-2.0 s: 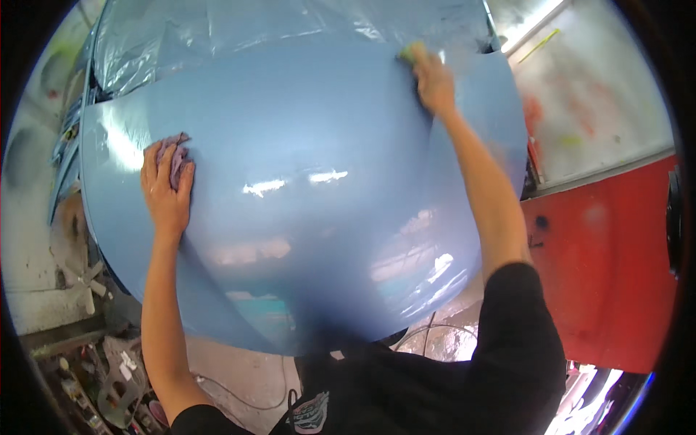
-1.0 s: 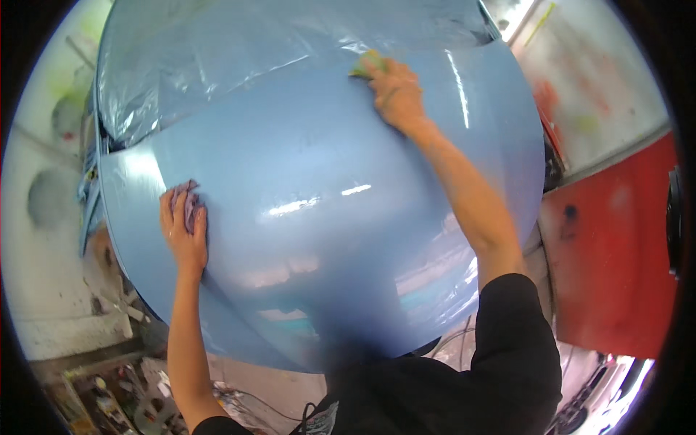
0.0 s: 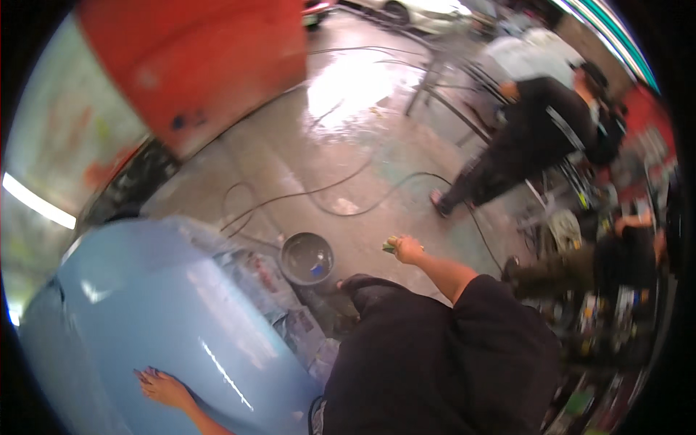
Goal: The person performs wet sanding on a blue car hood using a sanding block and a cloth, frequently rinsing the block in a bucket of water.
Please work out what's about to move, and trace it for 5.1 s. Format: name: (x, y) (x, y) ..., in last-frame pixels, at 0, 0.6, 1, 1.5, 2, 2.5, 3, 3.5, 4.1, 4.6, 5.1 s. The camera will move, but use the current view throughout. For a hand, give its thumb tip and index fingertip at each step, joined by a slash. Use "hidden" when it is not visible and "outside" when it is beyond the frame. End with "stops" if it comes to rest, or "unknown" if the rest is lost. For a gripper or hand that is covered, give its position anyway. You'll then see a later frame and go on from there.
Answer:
green and yellow sanding block: (391, 246) (447, 255) (459, 252) (456, 285) (455, 283) (452, 291) (449, 287) (446, 290) (446, 298) stops
purple cloth: (150, 376) (179, 319) hidden hidden hidden hidden hidden hidden hidden hidden hidden
left hand: (152, 375)/(139, 373) (188, 313)/(173, 308) (197, 298)/(180, 295) (227, 280)/(210, 277) (227, 269)/(212, 265) (223, 263)/(208, 260) (207, 275)/(192, 272) (176, 315)/(162, 315) (185, 304)/(171, 302) (181, 317)/(168, 312) (176, 320)/(162, 322)
right hand: (393, 251)/(390, 245) (447, 261)/(447, 250) (458, 260)/(459, 249) (458, 288)/(460, 279) (455, 288)/(455, 278) (453, 292)/(453, 289) (448, 287)/(450, 290) (446, 293)/(447, 290) (447, 300)/(450, 299) stops

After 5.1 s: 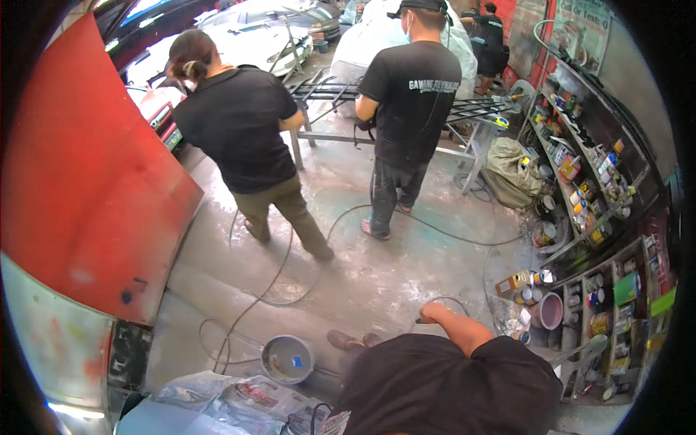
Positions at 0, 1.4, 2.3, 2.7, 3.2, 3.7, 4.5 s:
green and yellow sanding block: (421, 320) (396, 298) (227, 413) outside outside outside hidden
right hand: (423, 322)/(426, 317) (385, 302)/(380, 296) (232, 410)/(217, 413) outside outside outside unknown

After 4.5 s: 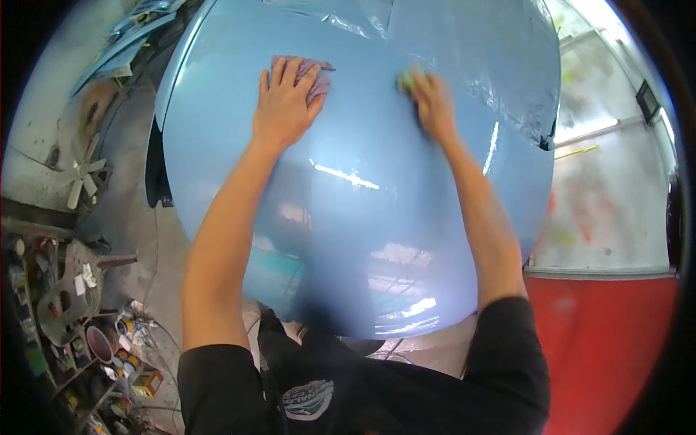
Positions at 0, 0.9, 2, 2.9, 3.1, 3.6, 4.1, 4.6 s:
green and yellow sanding block: (411, 80) (372, 166) (422, 175) (456, 167) (470, 179) (471, 128) (471, 198) (477, 187)
purple cloth: (306, 78) (280, 78) (272, 79) (305, 58) (312, 60) (309, 57) (307, 61) (298, 62)
left hand: (317, 95)/(315, 69) (295, 94)/(288, 67) (287, 96)/(280, 69) (316, 70)/(315, 47) (322, 77)/(322, 53) (314, 69)/(317, 46) (312, 74)/(315, 50) (302, 72)/(307, 50)
right hand: (416, 93)/(412, 74) (383, 175)/(367, 157) (424, 183)/(423, 163) (456, 180)/(462, 161) (471, 188)/(474, 175) (468, 139)/(471, 127) (473, 209)/(476, 194) (485, 179)/(488, 167)

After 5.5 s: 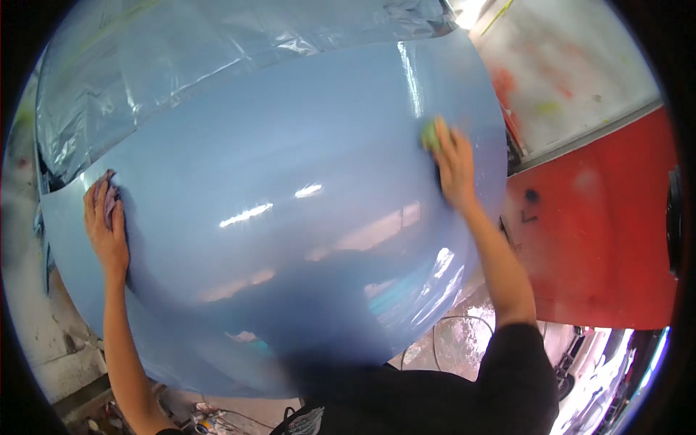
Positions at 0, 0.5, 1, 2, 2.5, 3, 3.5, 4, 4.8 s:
green and yellow sanding block: (434, 137) (430, 101) (428, 98) (408, 51) (438, 102) (412, 403) (424, 403) (398, 420) (395, 420)
purple cloth: (108, 199) (108, 197) (113, 189) (114, 189) (108, 180) (233, 110) (454, 282) (338, 274) (322, 365)
left hand: (116, 201)/(107, 181) (114, 201)/(106, 179) (119, 193)/(113, 171) (119, 192)/(112, 171) (114, 184)/(112, 160) (238, 123)/(241, 109) (446, 300)/(460, 292) (336, 291)/(345, 280) (311, 382)/(326, 376)
right hand: (437, 148)/(436, 123) (432, 112)/(434, 91) (430, 116)/(428, 90) (416, 72)/(414, 53) (433, 120)/(438, 104) (412, 403)/(422, 394) (421, 408)/(433, 399) (400, 417)/(408, 410) (392, 423)/(403, 415)

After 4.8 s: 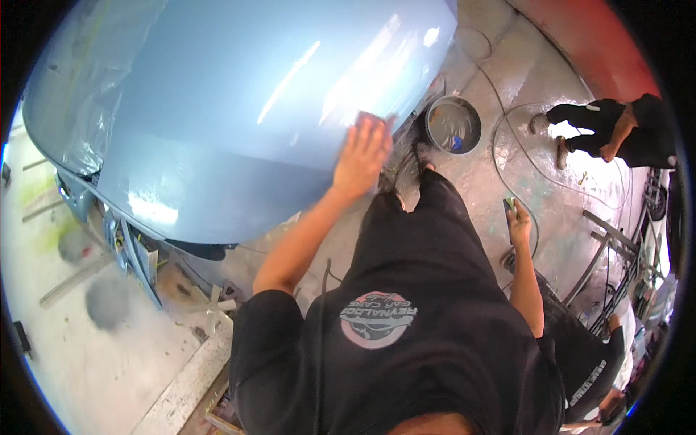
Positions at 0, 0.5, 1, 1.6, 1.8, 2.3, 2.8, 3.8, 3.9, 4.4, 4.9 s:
green and yellow sanding block: (509, 207) (506, 223) (514, 257) (513, 210) (497, 218) (495, 225) (503, 226) (512, 219) (512, 234) (528, 223) (505, 240)
purple cloth: (373, 126) (366, 89) (438, 9) (359, 152) (321, 183) (273, 185) (136, 157) hidden hidden outside (376, 25)
left hand: (378, 156)/(384, 135) (374, 113)/(384, 85) (442, 26)/(450, 17) (353, 177)/(369, 163) (317, 206)/(335, 194) (297, 198)/(283, 181) (144, 149)/(131, 147) (216, 61)/(209, 48) (205, 65)/(190, 59) (407, 2)/outside (368, 42)/(382, 25)
right hand: (508, 212)/(515, 198) (504, 227)/(513, 217) (511, 258)/(518, 251) (511, 211)/(517, 199) (495, 221)/(502, 209) (492, 225)/(499, 211) (502, 227)/(508, 213) (512, 222)/(519, 219) (511, 232)/(517, 230) (526, 222)/(531, 219) (503, 236)/(508, 234)

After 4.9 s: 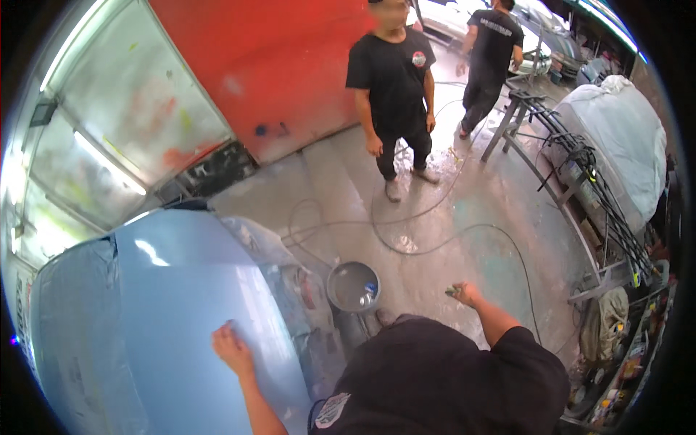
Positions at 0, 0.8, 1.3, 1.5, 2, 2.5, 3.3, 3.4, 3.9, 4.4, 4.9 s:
green and yellow sanding block: (454, 290) (466, 308) (423, 264) (427, 253) (406, 230) (430, 258) (461, 295) (476, 290) (314, 253) (211, 302) (216, 295)
purple cloth: (228, 332) (201, 385) (234, 322) (237, 308) (251, 296) (324, 247) (215, 303) (215, 297) (208, 382) (179, 402) (176, 399)
left hand: (237, 344)/(230, 329) (204, 383)/(191, 379) (245, 324)/(236, 314) (249, 314)/(240, 300) (255, 295)/(253, 288) (332, 242)/(325, 232) (224, 290)/(219, 287) (218, 292)/(213, 290) (215, 379)/(200, 378) (183, 399)/(170, 400) (181, 397)/(168, 397)
right hand: (448, 293)/(450, 284) (460, 312)/(464, 304) (421, 268)/(422, 259) (426, 256)/(427, 248) (407, 216)/(397, 225) (333, 246)/(322, 250) (450, 283)/(455, 277) (462, 284)/(469, 279) (316, 255)/(307, 246) (220, 300)/(202, 302) (225, 293)/(208, 296)

